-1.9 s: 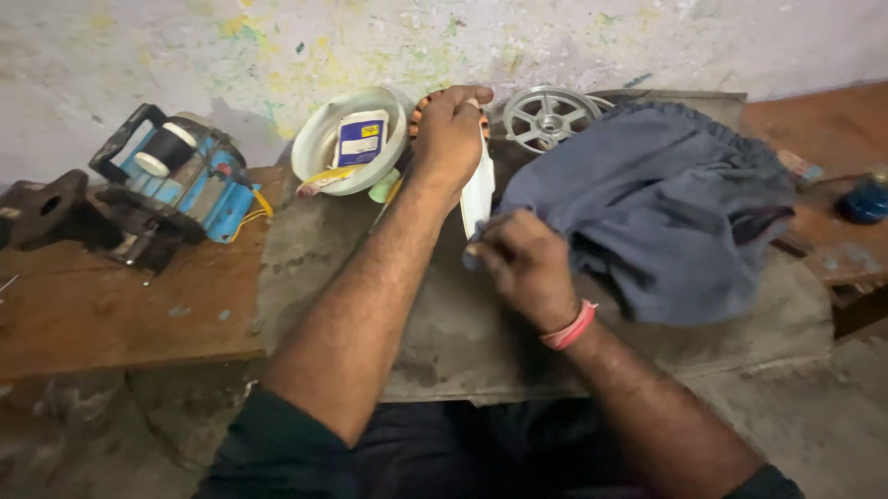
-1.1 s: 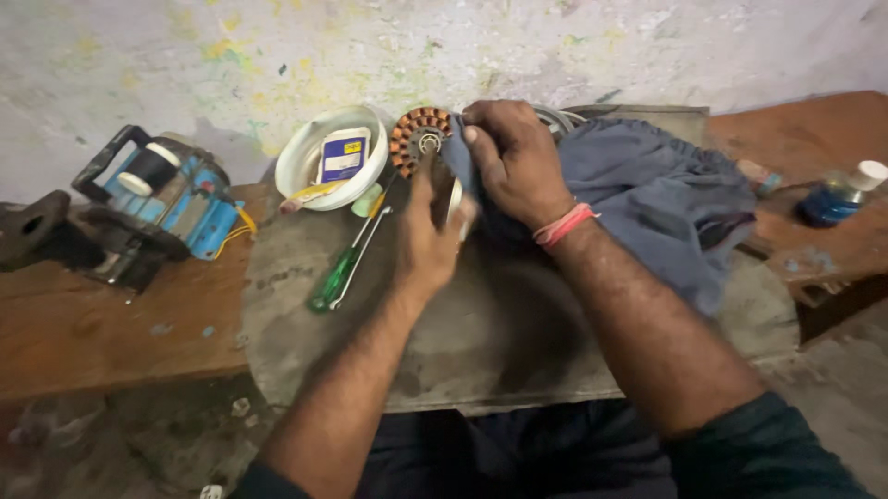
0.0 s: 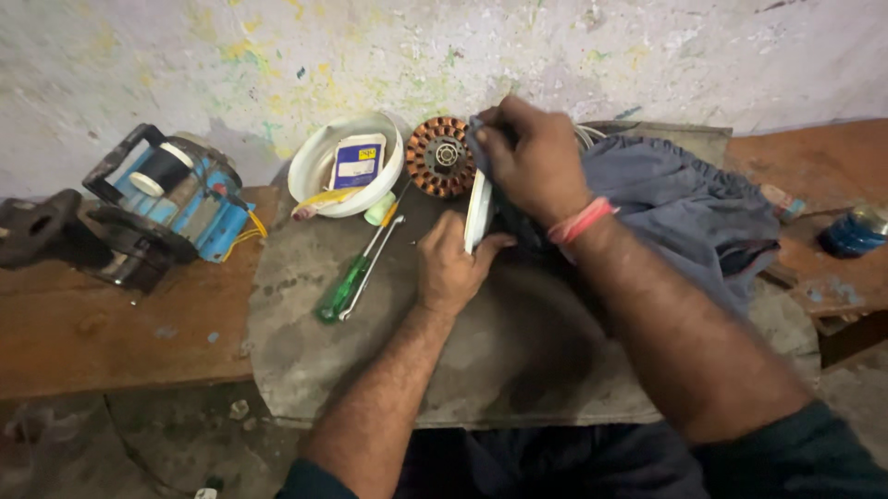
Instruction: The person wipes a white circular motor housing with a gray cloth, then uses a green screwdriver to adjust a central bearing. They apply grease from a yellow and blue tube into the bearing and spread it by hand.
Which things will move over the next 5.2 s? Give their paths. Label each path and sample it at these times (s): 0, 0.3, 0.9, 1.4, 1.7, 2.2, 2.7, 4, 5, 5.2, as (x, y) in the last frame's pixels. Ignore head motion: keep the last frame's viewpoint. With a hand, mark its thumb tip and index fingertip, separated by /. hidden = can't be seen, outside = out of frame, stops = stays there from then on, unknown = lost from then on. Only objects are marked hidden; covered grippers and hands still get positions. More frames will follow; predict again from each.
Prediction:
white circular motor housing cover: (479, 201) (484, 153) (473, 163) (481, 186) (476, 188) (480, 180) (479, 182) (481, 176) (482, 147) (468, 182)
gray cloth: (666, 215) (655, 226) (664, 226) (661, 229) (654, 233) (651, 224) (644, 225) (650, 229) stops
left hand: (506, 237)/(472, 230) (479, 226)/(471, 207) (481, 214)/(471, 203) (456, 178)/(463, 182) (443, 173)/(454, 175) (437, 175)/(448, 171) (442, 172)/(450, 175) (432, 177)/(449, 175) (444, 175)/(455, 170) (447, 176)/(454, 167)
right hand: (478, 132)/(483, 121) (460, 215)/(456, 208) (454, 233)/(455, 223) (591, 161)/(595, 171) (498, 175)/(510, 168) (472, 219)/(475, 211) (486, 228)/(484, 225) (471, 227)/(461, 206) (476, 210)/(466, 181) (503, 182)/(496, 152)

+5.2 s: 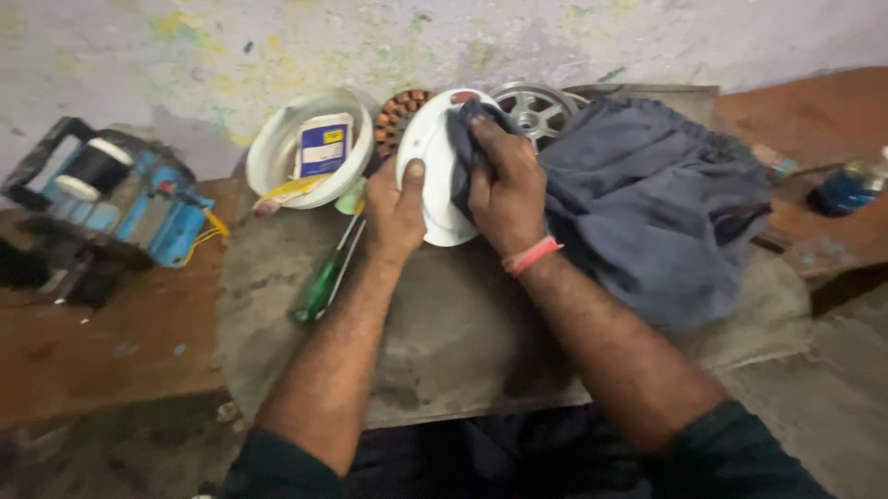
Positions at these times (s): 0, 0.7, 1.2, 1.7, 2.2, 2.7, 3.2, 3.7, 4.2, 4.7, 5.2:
white circular motor housing cover: (443, 168) (463, 157) (457, 167) (458, 169) (453, 169) (486, 238) stops
gray cloth: (647, 205) (657, 208) (662, 210) (667, 209) (655, 212) (644, 211) (675, 204) (677, 198) (714, 120) (688, 168) (688, 168)
green-handled screwdriver: hidden hidden hidden hidden hidden hidden hidden hidden (597, 192) (599, 195) (615, 116)
left hand: (419, 162)/(427, 151) (422, 163)/(430, 154) (419, 163)/(425, 156) (418, 166)/(425, 152) (440, 173)/(426, 147) (452, 203)/(453, 210) (431, 231)/(413, 218) (394, 258)/(382, 243) (432, 258)/(425, 245) (435, 234)/(430, 220) (529, 169)/(533, 161)
right hand: (481, 165)/(471, 133) (467, 201)/(465, 175) (485, 211)/(480, 170) (571, 180)/(580, 154) (480, 226)/(475, 212) (702, 85)/(717, 63) (559, 218)/(560, 207) (583, 231)/(592, 178) (733, 97)/(728, 42) (599, 224)/(613, 201) (551, 142)/(549, 123)

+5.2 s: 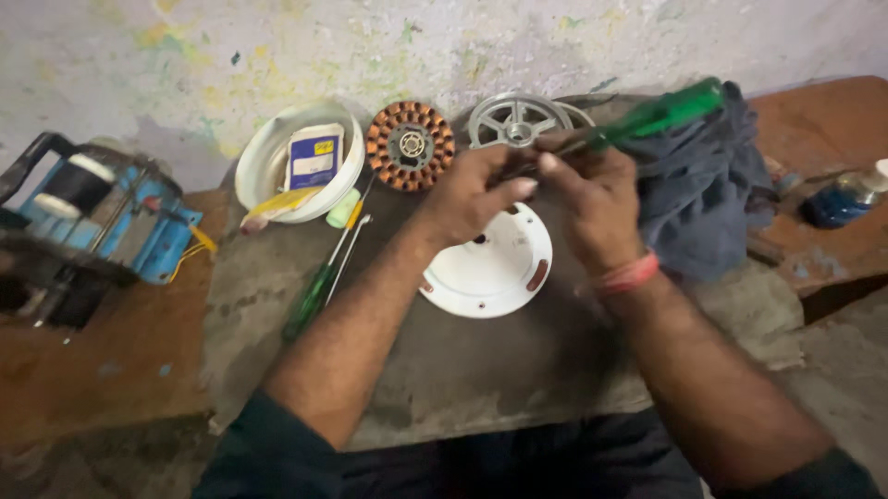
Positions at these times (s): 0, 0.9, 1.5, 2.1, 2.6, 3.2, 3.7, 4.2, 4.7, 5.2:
gray cloth: (690, 183) (690, 183) (690, 183) (690, 183) (690, 183) (690, 183) (690, 183) (690, 183) (670, 184) (666, 184)
green-handled screwdriver: (610, 134) (566, 165) (541, 179) (538, 183) (536, 182) (538, 183) (562, 170) (567, 234) (560, 278) (560, 278)
left hand: (523, 183)/(527, 175) (453, 217)/(455, 185) (449, 223)/(460, 192) stops
right hand: (545, 157)/(543, 138) (527, 195)/(527, 205) (500, 212)/(502, 218) (498, 222)/(502, 225) (502, 217)/(505, 223) (500, 219)/(504, 225) (523, 196)/(523, 203) (588, 247)/(605, 243) (693, 142)/(710, 149) (571, 238)/(589, 234)

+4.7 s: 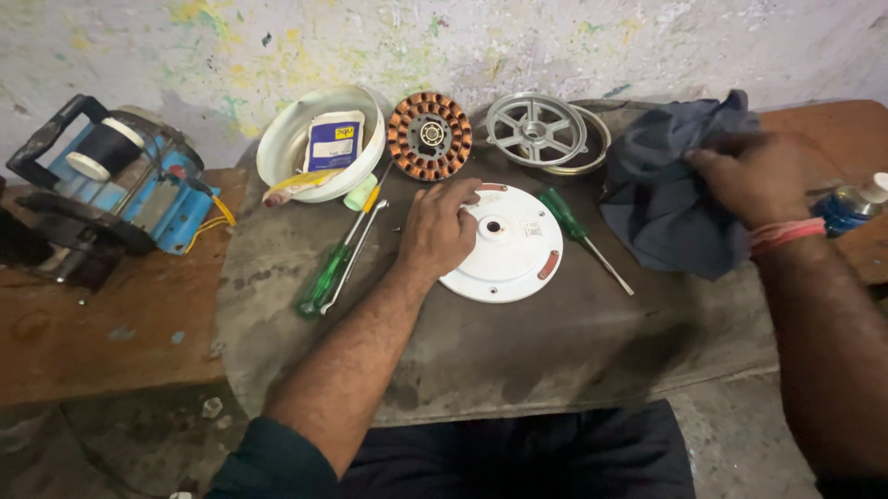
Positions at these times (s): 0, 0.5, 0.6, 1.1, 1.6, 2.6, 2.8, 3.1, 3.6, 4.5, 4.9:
gray cloth: (680, 183) (683, 176) (669, 185) (656, 185) (658, 186) (658, 183) (660, 187) (666, 184) (661, 185) (661, 188) (653, 188)
left hand: (462, 211)/(476, 182) (461, 213)/(474, 182) (461, 213)/(475, 182) (460, 213)/(476, 182) (455, 196)/(459, 160) (462, 184)/(461, 158) (458, 184)/(458, 157) stops
right hand: (704, 144)/(719, 152) (587, 226)/(605, 223) (527, 271)/(535, 245) (490, 301)/(501, 242) (464, 275)/(475, 221) (487, 325)/(507, 268) (466, 280)/(467, 244) (482, 227)/(486, 200) (473, 254)/(467, 218) (493, 243)/(500, 218) (474, 291)/(479, 270)

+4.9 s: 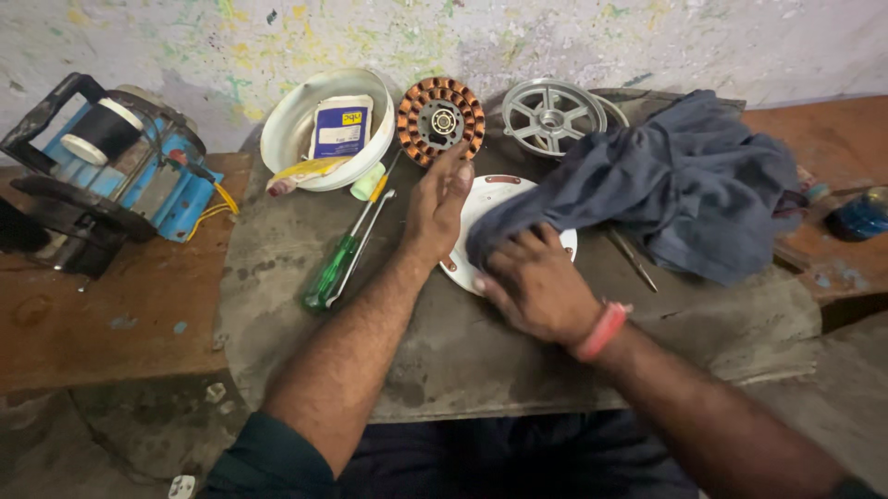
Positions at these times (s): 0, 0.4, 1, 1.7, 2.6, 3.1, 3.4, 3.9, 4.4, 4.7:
gray cloth: (673, 184) (682, 187) (675, 184) (670, 188) (677, 189) (668, 183) (682, 186) (685, 177) (712, 187) (703, 178)
left hand: (466, 170)/(464, 143) (464, 170)/(462, 143) (453, 172)/(451, 136) (468, 171)/(459, 143) (465, 172)/(461, 143) (469, 174)/(462, 143) (473, 173)/(463, 143) (501, 166)/(501, 143) (594, 186)/(633, 190) (687, 265)/(662, 190)
right hand: (482, 284)/(487, 263) (495, 208)/(507, 188) (463, 225)/(461, 207) (503, 273)/(527, 225) (467, 308)/(479, 276) (489, 302)/(495, 266) (497, 246)/(508, 208) (637, 223)/(629, 213) (616, 169)/(615, 185) (668, 120)/(654, 166)

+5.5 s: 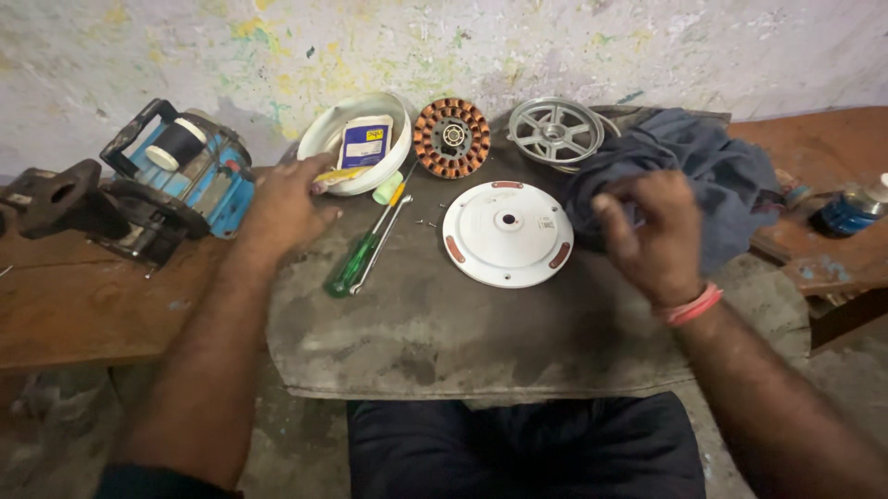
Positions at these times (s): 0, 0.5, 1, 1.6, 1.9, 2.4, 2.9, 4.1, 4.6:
yellow and blue grease pouch: (361, 152) (340, 106) (492, 191) (510, 215) (502, 228) (501, 246) (497, 255) (481, 284) (477, 290)
left hand: (337, 210)/(330, 155) (319, 101)/(303, 43) (490, 150)/(454, 88) (490, 223)/(487, 218) (490, 220)/(494, 213) (494, 221)/(499, 217) (493, 220)/(499, 216) (488, 221)/(495, 215) (488, 229)/(497, 223)
right hand: (599, 201)/(610, 200) (533, 241)/(543, 220) (492, 203)/(484, 177) (503, 230)/(497, 211) (501, 232)/(496, 213) (510, 219)/(503, 207) (511, 218)/(507, 201) (505, 230)/(518, 167) (500, 237)/(508, 177)

